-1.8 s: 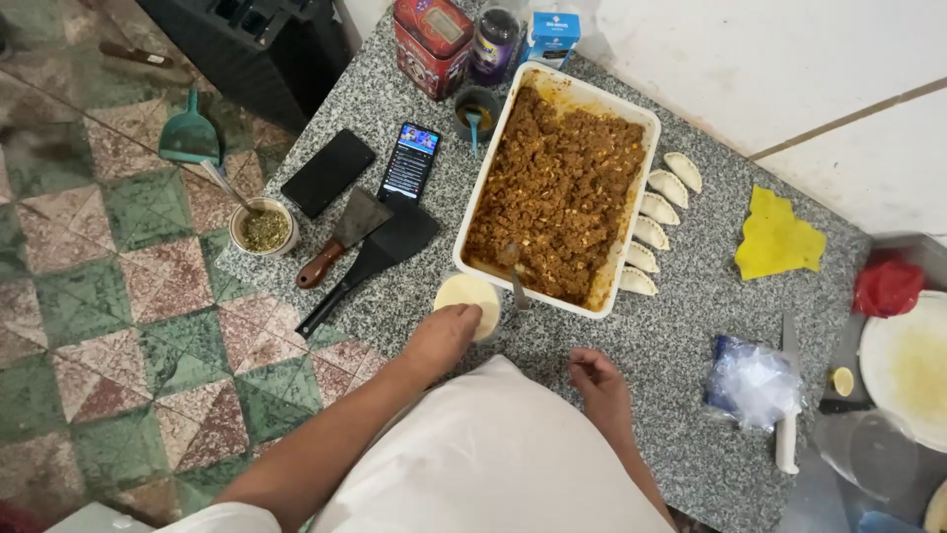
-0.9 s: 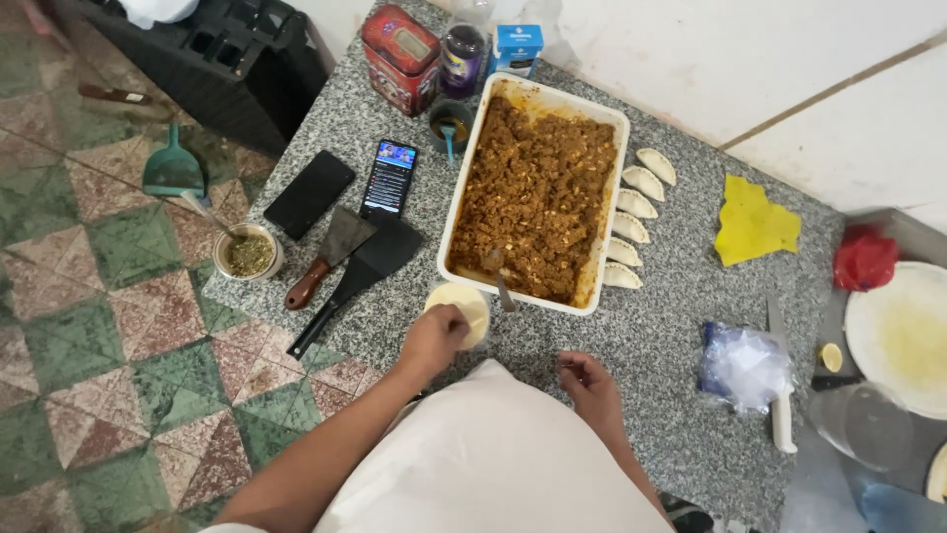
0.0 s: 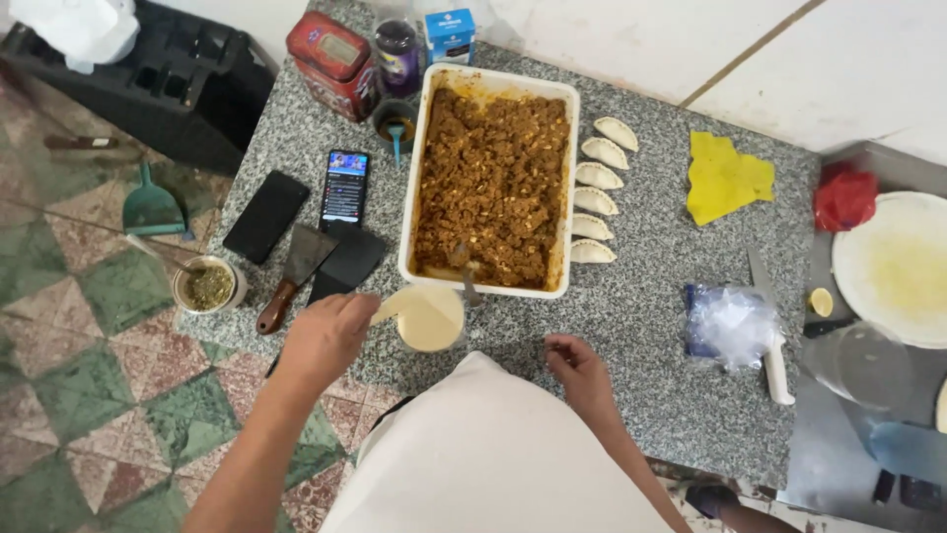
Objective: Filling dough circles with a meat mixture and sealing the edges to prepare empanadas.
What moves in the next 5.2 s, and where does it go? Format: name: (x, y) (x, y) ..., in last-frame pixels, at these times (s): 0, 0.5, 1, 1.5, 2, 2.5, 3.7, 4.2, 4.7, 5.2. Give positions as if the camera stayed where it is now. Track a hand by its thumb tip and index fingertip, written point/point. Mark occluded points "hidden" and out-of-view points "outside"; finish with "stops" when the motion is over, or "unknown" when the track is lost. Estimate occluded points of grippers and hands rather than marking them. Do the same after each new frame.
round dough circle: (402, 306) (554, 346) (681, 388) (812, 455) (823, 507) (705, 382) (387, 298) (393, 291) stops
metal spoon: (466, 272) (466, 272) (466, 272) (466, 272) hidden hidden (516, 252) (520, 275) (476, 245) (480, 260)
clear plastic separator film: hidden hidden (700, 386) (776, 363) (758, 333) (809, 355) hidden hidden hidden hidden
left hand: (366, 315)/(374, 308) (563, 329)/(568, 321) (699, 376)/(702, 374) (722, 341)/(724, 346) (721, 340)/(730, 319) (748, 355)/(744, 356) (352, 272)/(395, 265) (360, 264)/(401, 262) stops
right hand: (551, 355)/(547, 340) (596, 315)/(552, 299) (723, 378)/(697, 366) (861, 493)/(848, 467) (845, 523)/(848, 511) (767, 388)/(770, 347) (537, 272)/(523, 252) (535, 286)/(527, 283) (494, 253)/(481, 240) (501, 267)/(483, 261)

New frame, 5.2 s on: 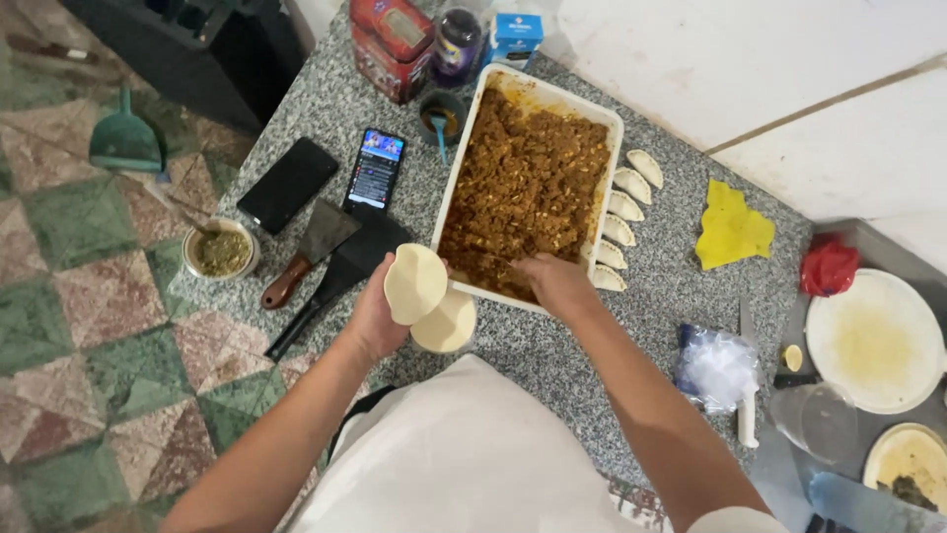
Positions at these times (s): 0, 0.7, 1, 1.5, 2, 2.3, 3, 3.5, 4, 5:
round dough circle: (416, 283) (415, 285) (410, 285) (412, 286) (410, 285) (412, 287) (472, 231) (505, 217) (505, 229) (383, 274)
metal spoon: (509, 268) (515, 262) (474, 246) (493, 268) (522, 277) (481, 274) (517, 227) (523, 240) (524, 239) (476, 273)
left hand: (395, 249)/(432, 254) (396, 250)/(433, 255) (387, 251)/(427, 256) (387, 255)/(425, 258) (386, 252)/(426, 257) (387, 253)/(427, 256) (446, 196)/(484, 192) (474, 180)/(519, 182) (472, 186)/(526, 191) (343, 243)/(396, 238)
right hand: (530, 279)/(512, 269) (538, 274)/(519, 264) (503, 267)/(479, 253) (521, 286)/(498, 273) (543, 290)/(527, 286) (490, 279)/(480, 275) (534, 263)/(525, 234) (538, 291)/(529, 257) (546, 272)/(534, 242) (488, 281)/(476, 272)

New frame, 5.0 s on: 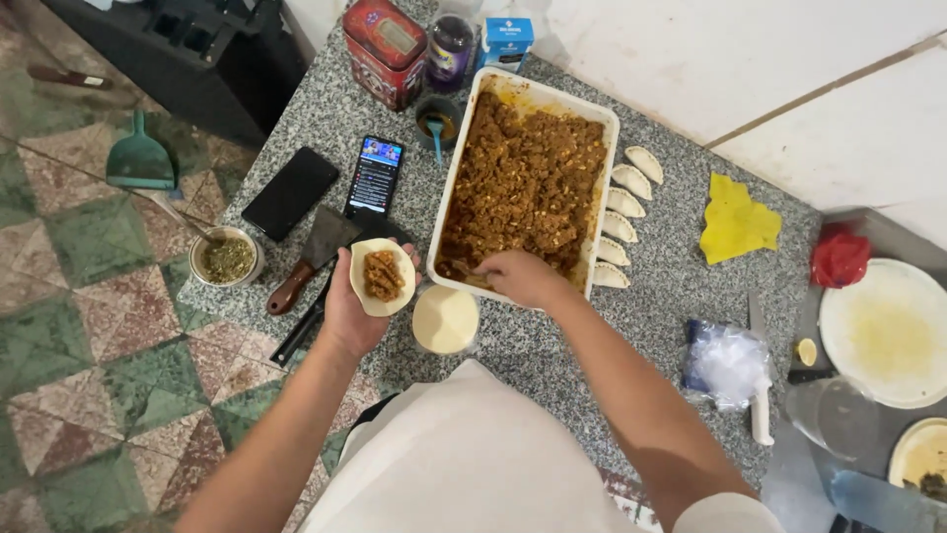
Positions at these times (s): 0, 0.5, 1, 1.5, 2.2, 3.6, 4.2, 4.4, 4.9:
round dough circle: (382, 277) (434, 254) (446, 239) (441, 239) (444, 247) (542, 309) (637, 345) (652, 352) (649, 371)
metal spoon: (473, 272) (446, 260) (473, 243) (466, 250) (503, 243) (561, 287) stops
left hand: (342, 247)/(394, 241) (389, 221)/(443, 212) (401, 207)/(452, 192) (398, 206)/(445, 192) (404, 216)/(450, 203) (544, 285)/(533, 270) (649, 340)/(641, 313) (673, 385)/(665, 334) (656, 374)/(658, 354)
right hand: (485, 281)/(474, 272) (470, 286)/(452, 260) (500, 279)/(484, 253) (497, 291)/(481, 266) (527, 272)/(515, 254) (572, 312)/(562, 315) (627, 340)/(629, 327) (640, 344)/(641, 336) (678, 370)/(664, 365)

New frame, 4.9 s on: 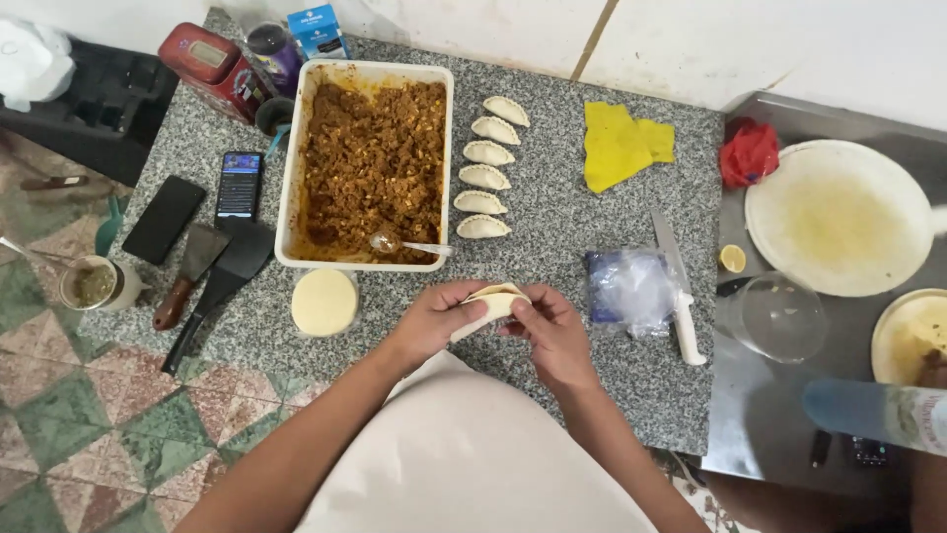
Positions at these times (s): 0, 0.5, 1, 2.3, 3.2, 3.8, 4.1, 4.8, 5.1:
round dough circle: (490, 305) (501, 321) (516, 322) (522, 331) (491, 323) (431, 315) (399, 298) (332, 306) (319, 313)
left hand: (488, 305)/(498, 287) (506, 312)/(513, 301) (522, 317)/(519, 302) (505, 311)/(506, 306) (475, 296)/(481, 278) (427, 289)/(421, 253) (399, 294)/(393, 244) (333, 294)/(340, 291) (329, 293)/(339, 290)
right hand: (517, 297)/(514, 297) (528, 309)/(524, 319) (531, 317)/(524, 303) (514, 326)/(512, 299) (479, 306)/(479, 298) (436, 285)/(437, 291) (405, 274)/(406, 272) (350, 282)/(350, 273) (325, 292)/(327, 271)

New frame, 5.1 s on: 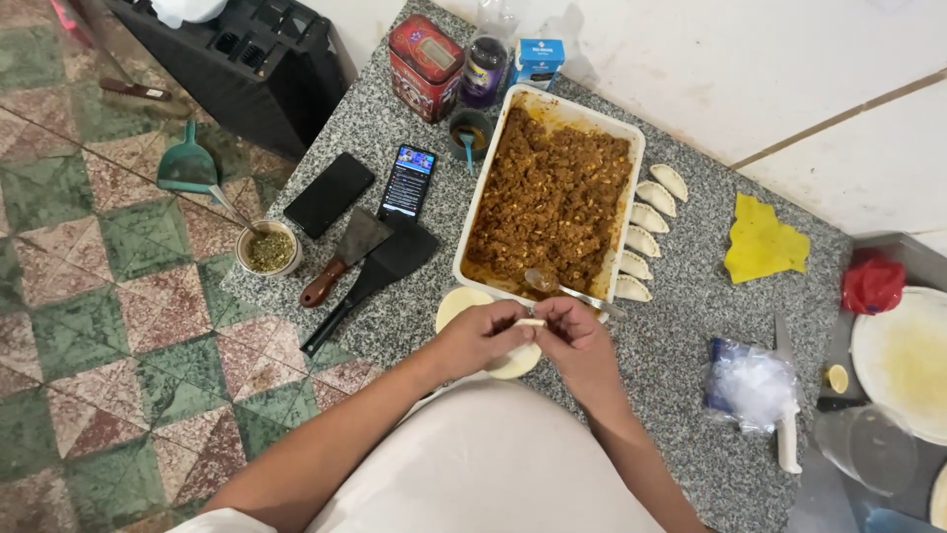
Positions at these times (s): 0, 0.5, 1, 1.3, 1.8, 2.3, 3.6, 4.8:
round dough circle: (515, 348) (514, 337) (515, 328) (512, 326) (523, 322) (522, 312) (513, 299) (502, 290)
left hand: (532, 332)/(532, 328) (527, 312)/(530, 310) (518, 298)/(522, 298) (513, 297)/(518, 297) (537, 330)/(525, 295) (537, 347)/(518, 287) (525, 329)/(505, 281) (518, 322)/(490, 271)

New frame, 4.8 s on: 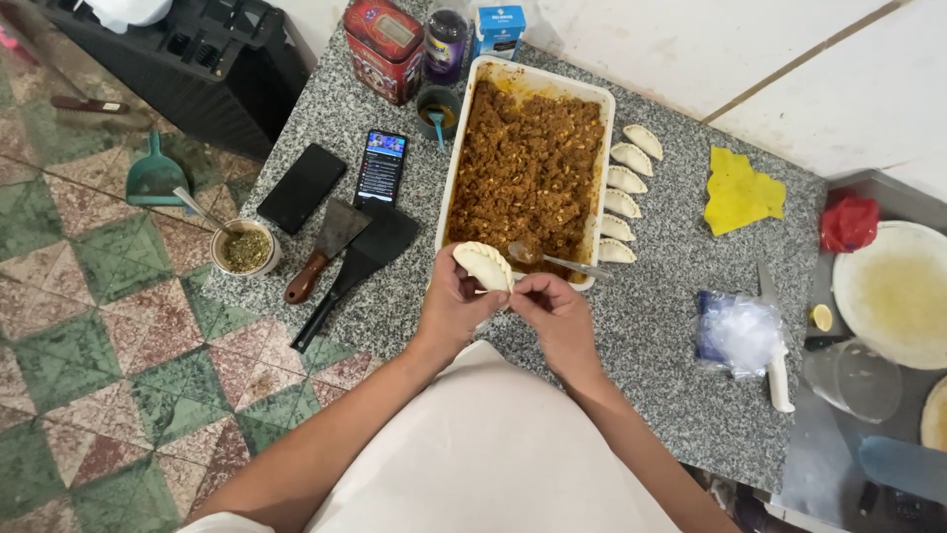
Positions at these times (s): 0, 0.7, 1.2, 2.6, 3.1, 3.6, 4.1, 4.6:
round dough circle: (484, 266) (490, 263) (497, 270) (613, 281) stops
round dough circle: (439, 290) (439, 290) (439, 290) (439, 290) (439, 290) (469, 298) (468, 297) (512, 313)
left hand: (503, 296)/(470, 249) (507, 296)/(476, 246) (495, 267)/(491, 250) (454, 338)/(457, 327) (460, 335)/(461, 327) (454, 321)/(454, 315) (443, 300)/(448, 290) (467, 308)/(478, 308)
right hand: (509, 299)/(517, 292) (516, 293)/(532, 292) (527, 289)/(545, 284) (645, 305)/(653, 291) (592, 358)/(590, 343) (575, 361)/(576, 346) (564, 356)/(563, 341) (568, 331)/(562, 314)

